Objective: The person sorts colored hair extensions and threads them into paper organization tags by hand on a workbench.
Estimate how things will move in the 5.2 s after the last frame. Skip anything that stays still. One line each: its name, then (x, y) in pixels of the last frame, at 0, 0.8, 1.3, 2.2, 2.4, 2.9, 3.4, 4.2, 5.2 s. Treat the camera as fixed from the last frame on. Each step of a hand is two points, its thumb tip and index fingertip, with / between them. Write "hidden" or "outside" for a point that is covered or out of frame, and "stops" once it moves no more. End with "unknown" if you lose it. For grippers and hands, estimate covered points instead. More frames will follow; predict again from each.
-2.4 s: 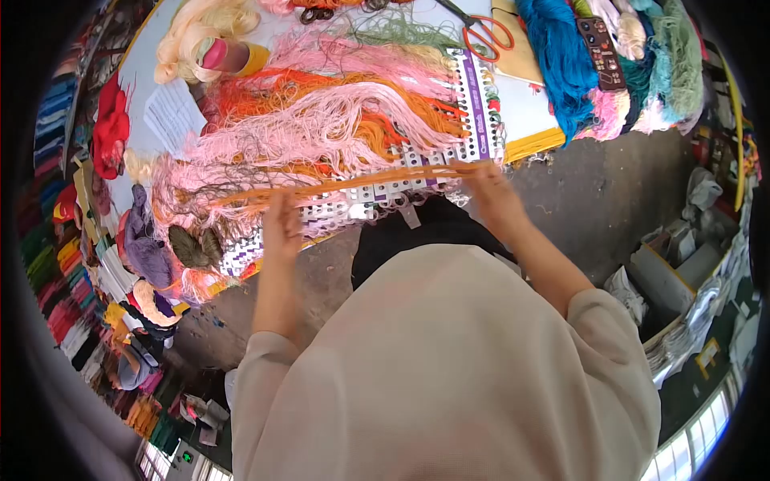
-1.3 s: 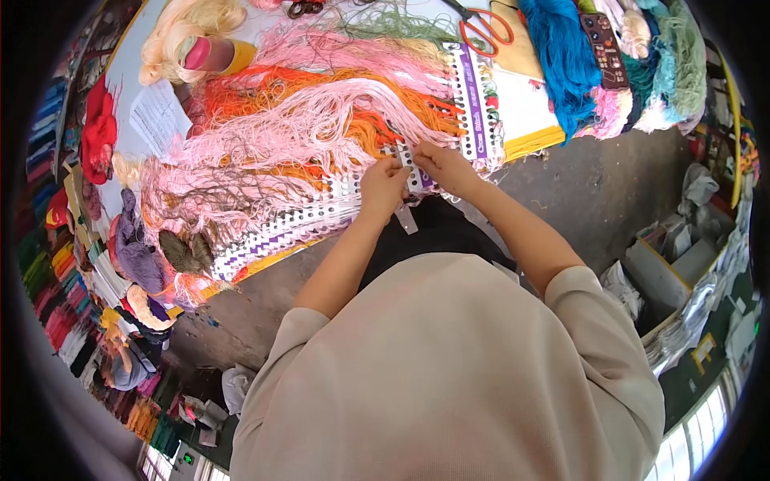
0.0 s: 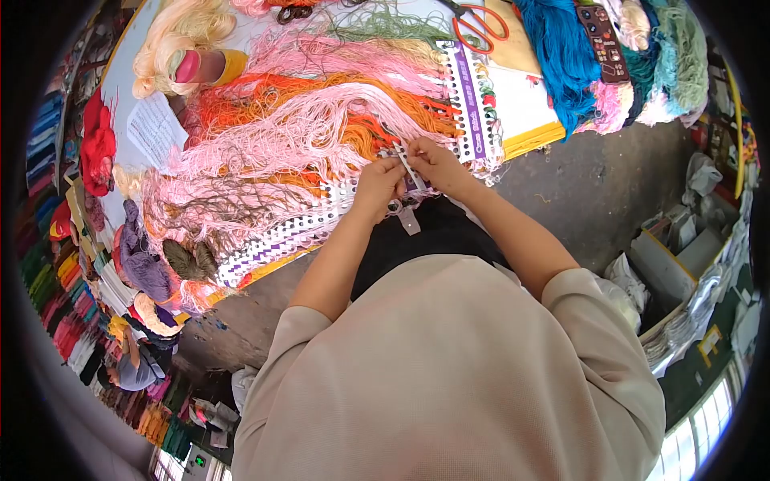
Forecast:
orange thread bundle: hidden hidden (409, 173) (331, 196) (337, 199) (326, 206) stops
light pink thread bundle: hidden hidden hidden hidden hidden (380, 201) (411, 216) (408, 203) (391, 193)
left hand: (404, 168)/(410, 171) (383, 166)/(382, 171) (411, 181)/(422, 177) (230, 251)/(237, 253) (282, 224)/(305, 213) (316, 183)/(364, 150) (392, 216)/(398, 223) (409, 180)/(407, 180) (385, 178)/(392, 183)
right hand: (409, 161)/(412, 159) (409, 166)/(405, 161) (411, 173)/(406, 162) (418, 176)/(417, 159) (412, 183)/(414, 172) (387, 205)/(388, 208) (429, 225)/(432, 230) (432, 161)/(433, 156) (417, 171)/(415, 164)

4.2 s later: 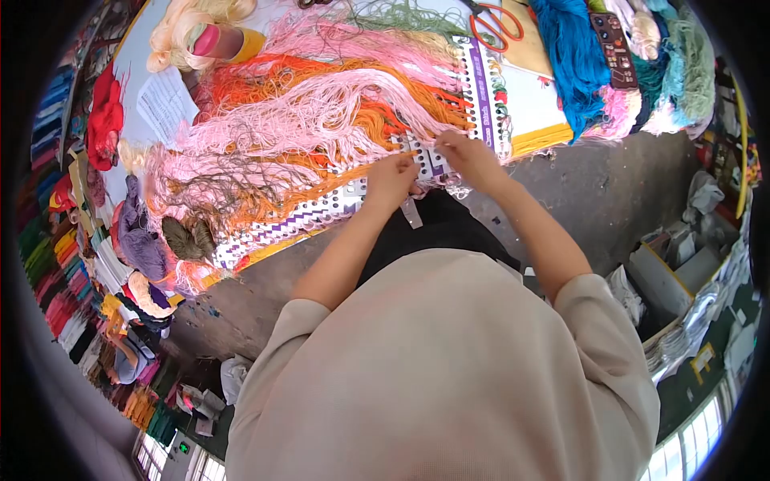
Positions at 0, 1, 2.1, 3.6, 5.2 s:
light pink thread bundle: (415, 190) (398, 179) (357, 192) (396, 165) (273, 205)
white and purple perforated thread card: (426, 161) (418, 162) (414, 165) (397, 168) (393, 170)
left hand: (418, 168)/(416, 168) (394, 164)/(400, 170) (289, 228)/(297, 235) (400, 170)/(395, 172) (101, 313)/(103, 310)
right hand: (442, 149)/(443, 145) (426, 159)/(424, 152) (420, 170)/(424, 152) (407, 164)/(408, 161) (407, 162)/(409, 160)

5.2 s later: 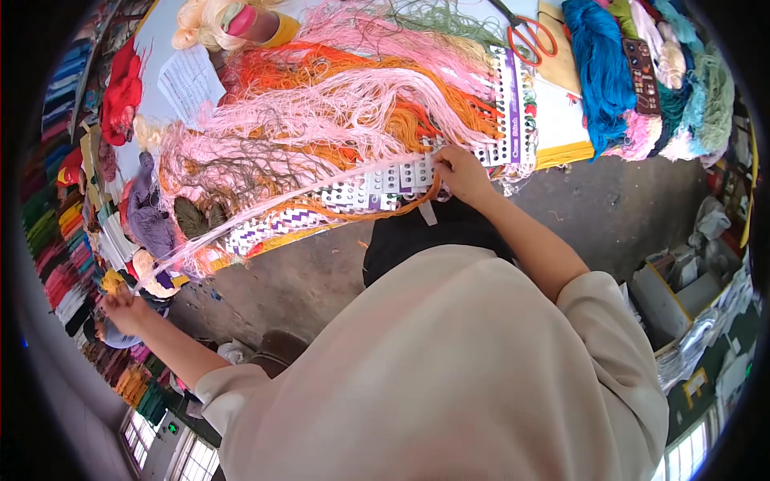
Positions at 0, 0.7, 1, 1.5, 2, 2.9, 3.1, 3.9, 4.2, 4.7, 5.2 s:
thin bunch of pale pink strands: hidden (417, 167) (413, 158) (343, 171) (209, 210) (396, 159) (375, 163) (251, 199) (382, 177) (378, 160) (385, 165)
white and purple perforated thread card: (426, 172) (422, 176) (423, 174) (421, 176) (419, 173) (410, 174) (412, 175) (395, 182) stops
left hand: (107, 292)/(109, 288) (420, 171)/(413, 172) (414, 159)/(407, 158) (261, 181)/(259, 179) (130, 267)/(126, 257) (400, 160)/(398, 162) (355, 164)/(360, 163) (236, 208)/(240, 197) (385, 179)/(383, 181) (384, 164)/(378, 163) (387, 165)/(383, 166)
right hand: (437, 165)/(439, 163) (429, 170)/(427, 166) (428, 169)/(428, 169) (429, 166)/(430, 166) (426, 168)/(426, 166) (415, 173)/(414, 169) (417, 173)/(417, 171) (405, 178)/(401, 170) (401, 179)/(396, 169) (402, 180)/(400, 172) (403, 180)/(401, 173)

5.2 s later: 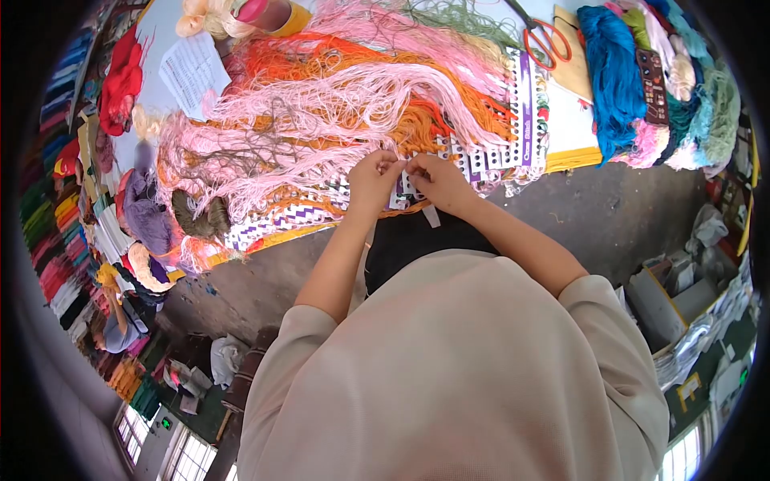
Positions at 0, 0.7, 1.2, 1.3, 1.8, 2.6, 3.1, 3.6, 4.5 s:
thin bunch of pale pink strands: (397, 162) (312, 191) (169, 235) (181, 230) (320, 163) (300, 159) (294, 157) (333, 153) (392, 109)
white and purple perforated thread card: (403, 184) (402, 183) (401, 182) (402, 182) (387, 181) stops
left hand: (399, 163)/(395, 163) (229, 209)/(239, 202) (109, 285)/(111, 290) (146, 248)/(146, 250) (260, 172)/(307, 150) (239, 178)/(276, 155) (245, 190)/(258, 164) (217, 180)/(254, 157) (244, 191)/(256, 187)
right hand: (415, 179)/(413, 172) (414, 178)/(414, 173) (414, 180)/(415, 172) (413, 178)/(415, 171) (387, 141)/(387, 134) (285, 187)/(285, 178) (272, 191)/(275, 194) (291, 180)/(299, 182) (379, 115)/(373, 112)

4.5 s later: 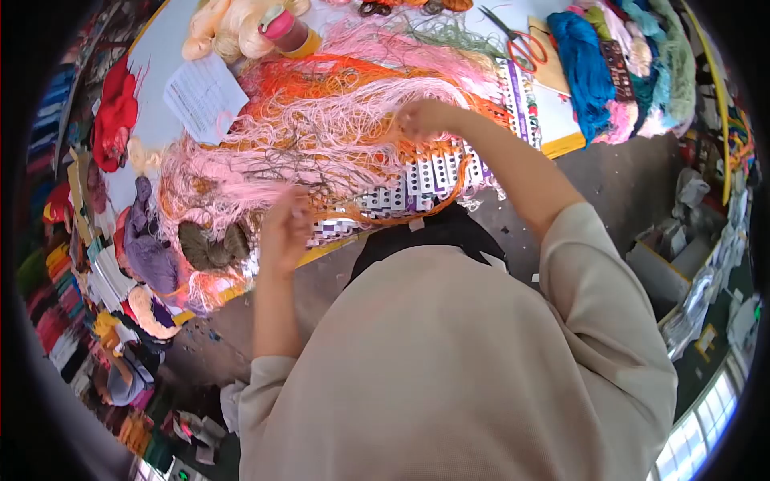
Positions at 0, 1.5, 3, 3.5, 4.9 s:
thin bunch of pale pink strands: (407, 120) (436, 123) stops
large swath of pale pink threads: (391, 102) (392, 46) stops
bunch of pink and orange strands: hidden (358, 156) (193, 225) (300, 182) (234, 210)
left hand: (287, 196)/(298, 192) (398, 165)/(396, 168) (100, 290)/(95, 278) (406, 162)/(401, 163) (109, 275)/(112, 273)
right hand: (404, 123)/(396, 122) (428, 175)/(426, 172) (420, 180)/(421, 176) stops

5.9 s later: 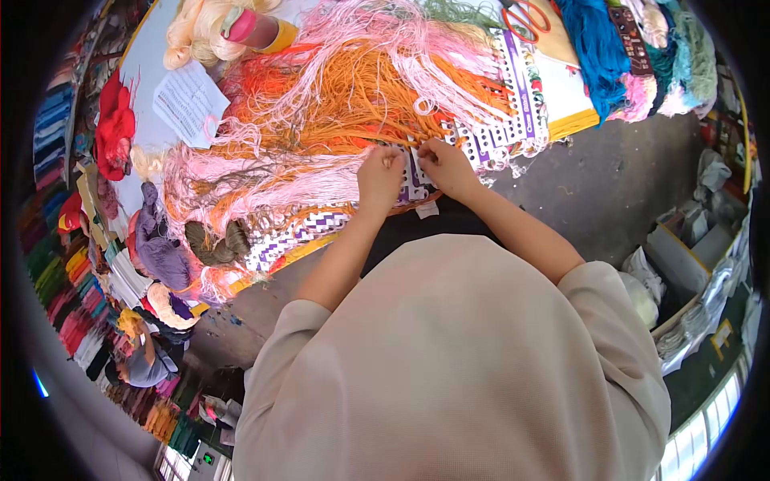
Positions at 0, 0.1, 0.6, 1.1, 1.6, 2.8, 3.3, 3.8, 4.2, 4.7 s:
orange thread bundle: (401, 208) (401, 208) (401, 208) (401, 208) (401, 208) (401, 208) (401, 208) (401, 208) (401, 208) (347, 232)
bunch of pink and orange strands: (313, 180) (314, 180) (346, 170) (276, 168) (220, 211) (297, 234) (282, 235) (266, 233) (260, 229) (227, 224)
left hand: (406, 160)/(402, 160) (404, 149)/(400, 150) (328, 155)/(327, 151) (215, 186)/(220, 186) (119, 284)/(120, 282) (294, 228)/(301, 231) (249, 220)/(284, 223) (234, 209)/(269, 206) (221, 215)/(253, 206) (174, 224)/(181, 212)
right hand: (421, 162)/(423, 155) (422, 163)/(424, 156) (421, 161)/(422, 157) (420, 160)/(420, 156) (419, 161)/(421, 156) (302, 237)/(290, 216) (301, 228)/(306, 228) (299, 224)/(303, 232) (304, 201)/(308, 207) (373, 245)/(370, 229)

